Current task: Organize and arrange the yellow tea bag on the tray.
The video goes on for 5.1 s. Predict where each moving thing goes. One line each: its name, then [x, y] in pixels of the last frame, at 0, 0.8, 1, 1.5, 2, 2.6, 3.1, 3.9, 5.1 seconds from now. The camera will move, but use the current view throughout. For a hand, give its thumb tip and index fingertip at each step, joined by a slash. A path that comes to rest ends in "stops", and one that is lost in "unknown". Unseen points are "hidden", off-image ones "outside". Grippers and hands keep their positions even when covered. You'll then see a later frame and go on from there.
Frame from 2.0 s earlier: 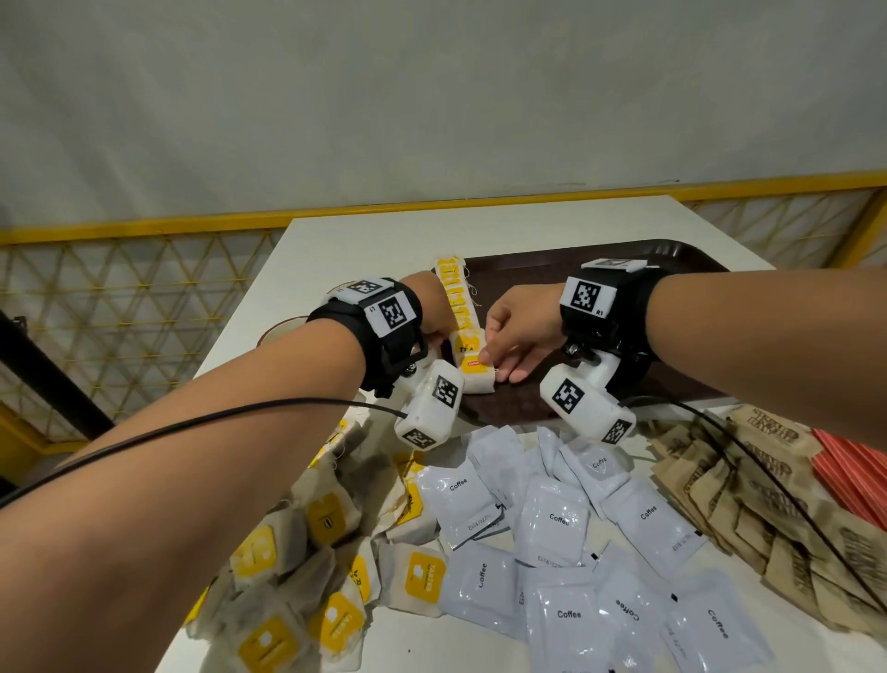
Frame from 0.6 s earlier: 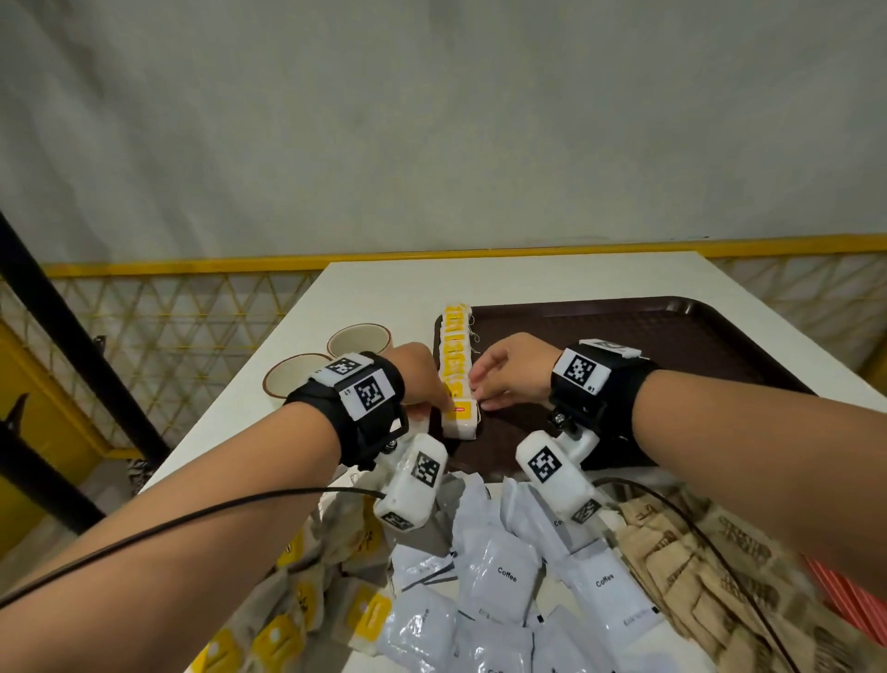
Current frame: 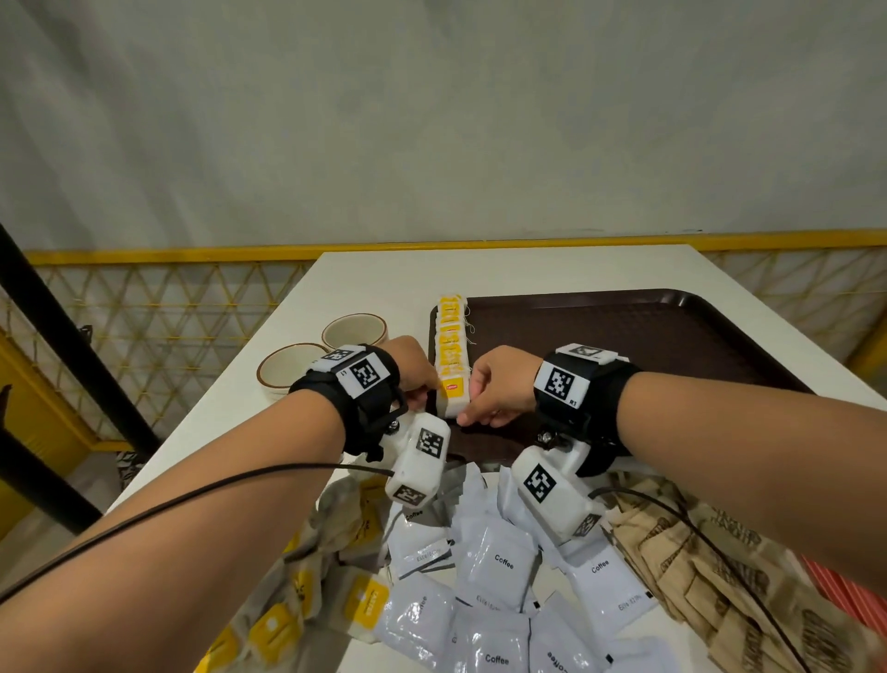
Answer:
tea bag with yellow RELAX tag: hidden hidden hidden hidden hidden [328, 442] [448, 356] [487, 416] [456, 417]
white tea bag with yellow tag: hidden hidden hidden hidden [364, 516] [367, 487] [487, 358] [532, 445] [525, 438]
pair of yellow-tagged tea bags: hidden hidden hidden hidden hidden hidden [520, 386] [583, 469] [583, 521]
left hand: [435, 387]/[429, 392] [438, 371]/[442, 371] [436, 359]/[439, 358] [421, 369]/[436, 366] [349, 509]/[356, 474] [331, 436]/[325, 417] [442, 355]/[443, 334] [491, 444]/[506, 391] [453, 411]/[453, 399]
right hand: [460, 422]/[475, 403] [475, 377]/[472, 365] [476, 367]/[464, 353] [470, 405]/[460, 410] [368, 501]/[366, 460] [354, 492]/[373, 459] [494, 352]/[476, 348] [535, 433]/[528, 409] [508, 405]/[513, 411]

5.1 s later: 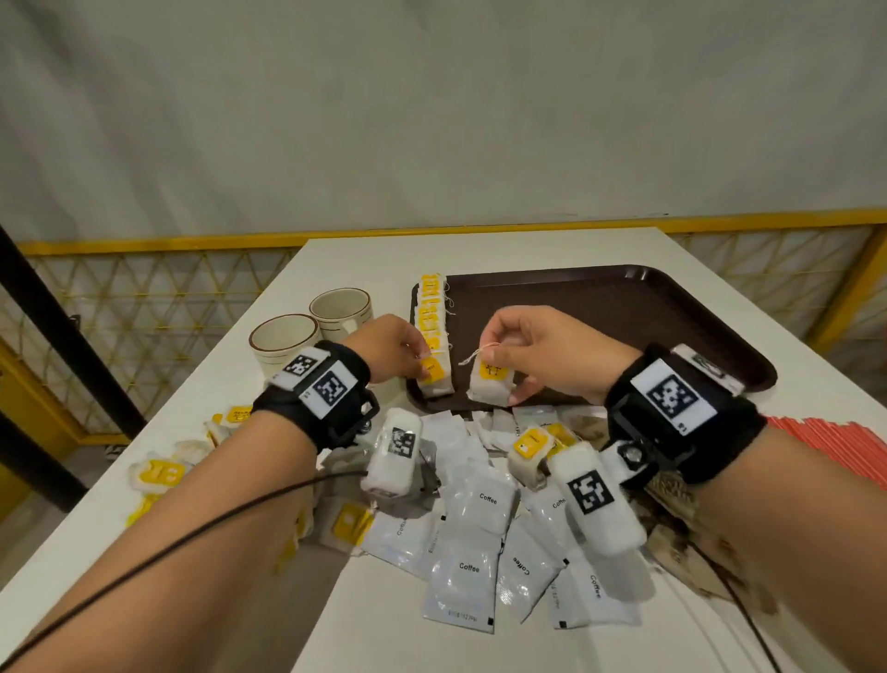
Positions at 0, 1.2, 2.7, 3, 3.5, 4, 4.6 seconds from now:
white tea bag with yellow tag: [491, 380] hidden [513, 354] [566, 384] [598, 442] [510, 406] [489, 270]
pair of yellow-tagged tea bags: [539, 450] [539, 450] [539, 450] [539, 450] [537, 425] [497, 365] [459, 273]
left hand: [430, 368]/[430, 359] [426, 363]/[421, 354] [432, 356]/[420, 355] [503, 403]/[509, 390] [544, 421]/[534, 410] [497, 360]/[499, 367] [456, 263]/[458, 262]
right hand: [477, 354]/[481, 358] [459, 384]/[444, 389] [512, 347]/[499, 342] [569, 388]/[546, 373] [600, 440]/[592, 428] [512, 392]/[515, 386] [490, 260]/[491, 254]

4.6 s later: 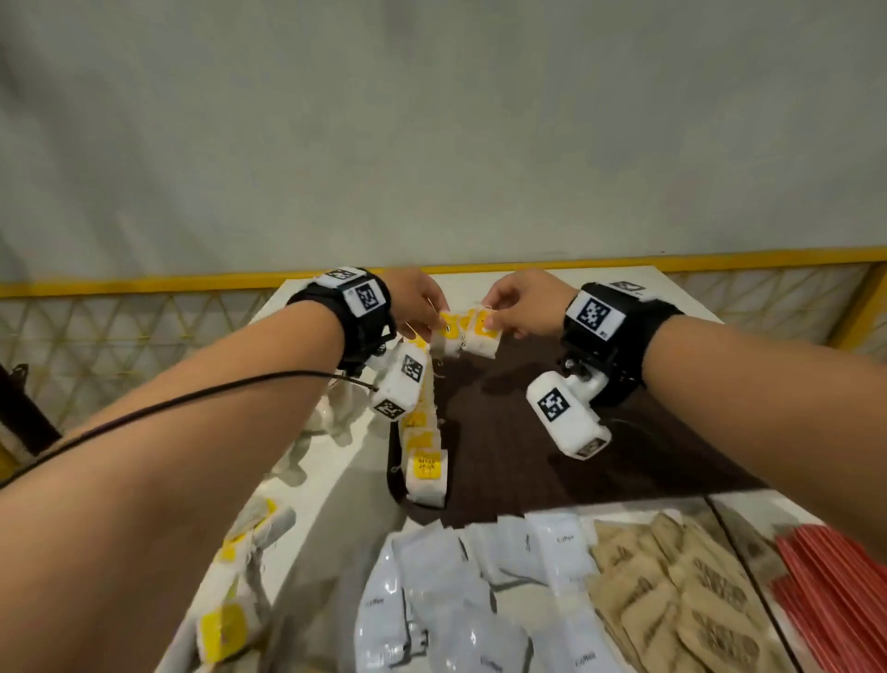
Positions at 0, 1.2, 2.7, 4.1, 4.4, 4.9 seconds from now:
white tea bag with yellow tag: [482, 333] [469, 335] [485, 344] [478, 359] [500, 359] [514, 344]
pair of yellow-tagged tea bags: [448, 334] [446, 334] [453, 331] [438, 323] [458, 353] [462, 348]
left hand: [444, 323]/[447, 322] [443, 320]/[435, 319] [449, 327]/[465, 316] [438, 311]/[451, 310] [460, 344]/[467, 347] [463, 340]/[469, 341]
right hand: [483, 322]/[483, 314] [474, 317]/[463, 318] [491, 334]/[480, 332] [472, 341]/[466, 343] [503, 349]/[495, 346] [515, 333]/[510, 332]

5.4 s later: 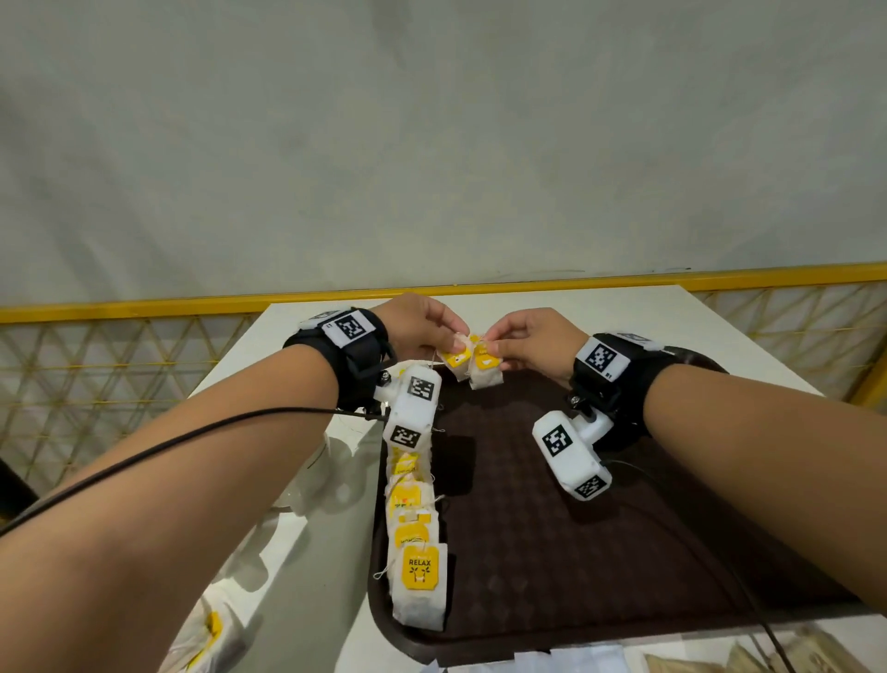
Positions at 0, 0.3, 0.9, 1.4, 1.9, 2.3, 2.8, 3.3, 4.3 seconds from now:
white tea bag with yellow tag: [485, 366] [482, 376] [495, 354] [460, 386] [452, 388] [448, 389] stops
pair of yellow-tagged tea bags: [457, 358] [441, 368] [456, 378] [450, 370] [443, 366] stops
left hand: [458, 348]/[464, 335] [428, 368]/[450, 346] [451, 358]/[458, 343] [451, 357]/[450, 344] [416, 356]/[414, 347] [416, 351]/[416, 340] [423, 343]/[430, 338] [431, 359]/[435, 352] [442, 358]/[421, 352]
right hand: [487, 348]/[486, 344] [477, 355]/[476, 353] [497, 334]/[495, 333] [458, 368]/[458, 367] [464, 399]/[469, 383] [456, 387]/[457, 368] [443, 399]/[458, 377] [443, 400]/[454, 392] [439, 399]/[450, 387]

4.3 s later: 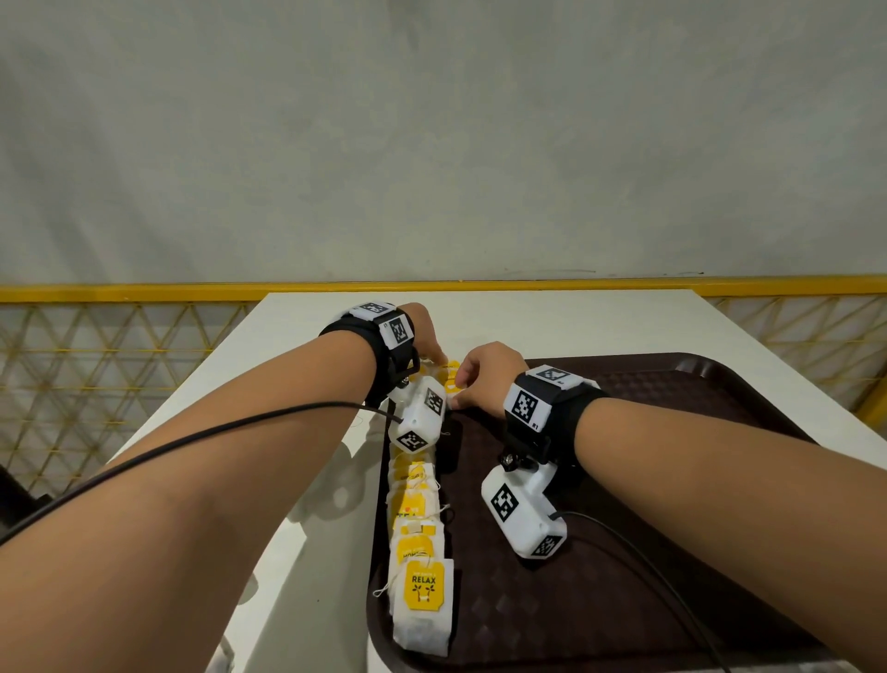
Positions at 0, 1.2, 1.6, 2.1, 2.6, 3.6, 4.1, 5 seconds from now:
white tea bag with yellow tag: hidden hidden hidden outside outside [456, 582] [495, 634] outside
white tea bag with yellow tag: hidden hidden hidden hidden outside [582, 606] outside outside
left hand: [448, 356]/[425, 350] [420, 343]/[413, 339] [411, 318]/[414, 323] outside outside [484, 552]/[488, 548] [482, 617]/[473, 618] outside/[468, 577]
right hand: [445, 400]/[456, 388] [459, 387]/[464, 389] [469, 376]/[464, 366] outside outside [589, 498]/[560, 513] [563, 619]/[570, 610] outside/[494, 656]

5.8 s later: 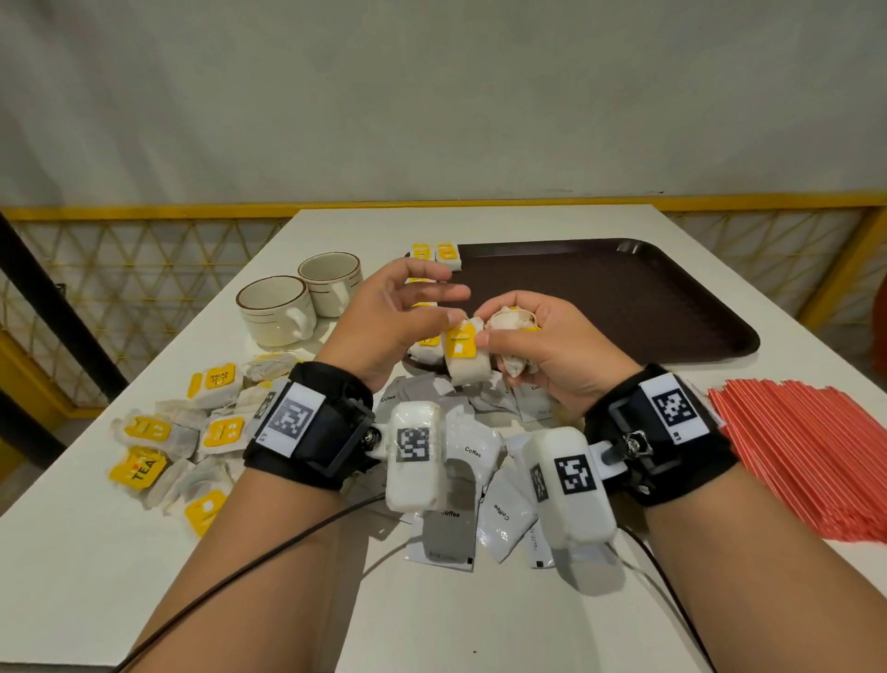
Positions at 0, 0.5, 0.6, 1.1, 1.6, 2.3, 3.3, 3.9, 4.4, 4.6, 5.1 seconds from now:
white tea bag with yellow tag: [466, 352] [460, 325] [458, 326] [456, 330] [461, 343] [458, 350] [454, 315] [460, 312] [458, 301] [463, 313] [408, 300]
white tea bag with yellow tag: [511, 337] [511, 322] [506, 327] [503, 321] [482, 315] [479, 330] [511, 298] [519, 328] [469, 340] [478, 331] [413, 308]
white tea bag with yellow tag: hidden [546, 326] [542, 333] [502, 410] [502, 410] [502, 410] [502, 410] [502, 410] [502, 410] [502, 410] [494, 423]
left hand: [456, 318]/[450, 278] [450, 306]/[451, 297] [445, 310]/[453, 305] [450, 318]/[461, 309] [472, 293]/[482, 312] [468, 309]/[479, 314] [446, 298]/[436, 286] [449, 296]/[432, 286] [449, 296]/[435, 286] [463, 304]/[449, 290] [409, 292]/[396, 276]
right hand: [471, 343]/[473, 322] [527, 280]/[494, 295] [512, 296]/[488, 301] [513, 328]/[493, 299] [485, 322]/[501, 310] [485, 320]/[485, 314] [495, 317]/[504, 273] [515, 300]/[534, 311] [478, 333]/[478, 301] [485, 325]/[489, 284] [483, 409]/[460, 387]

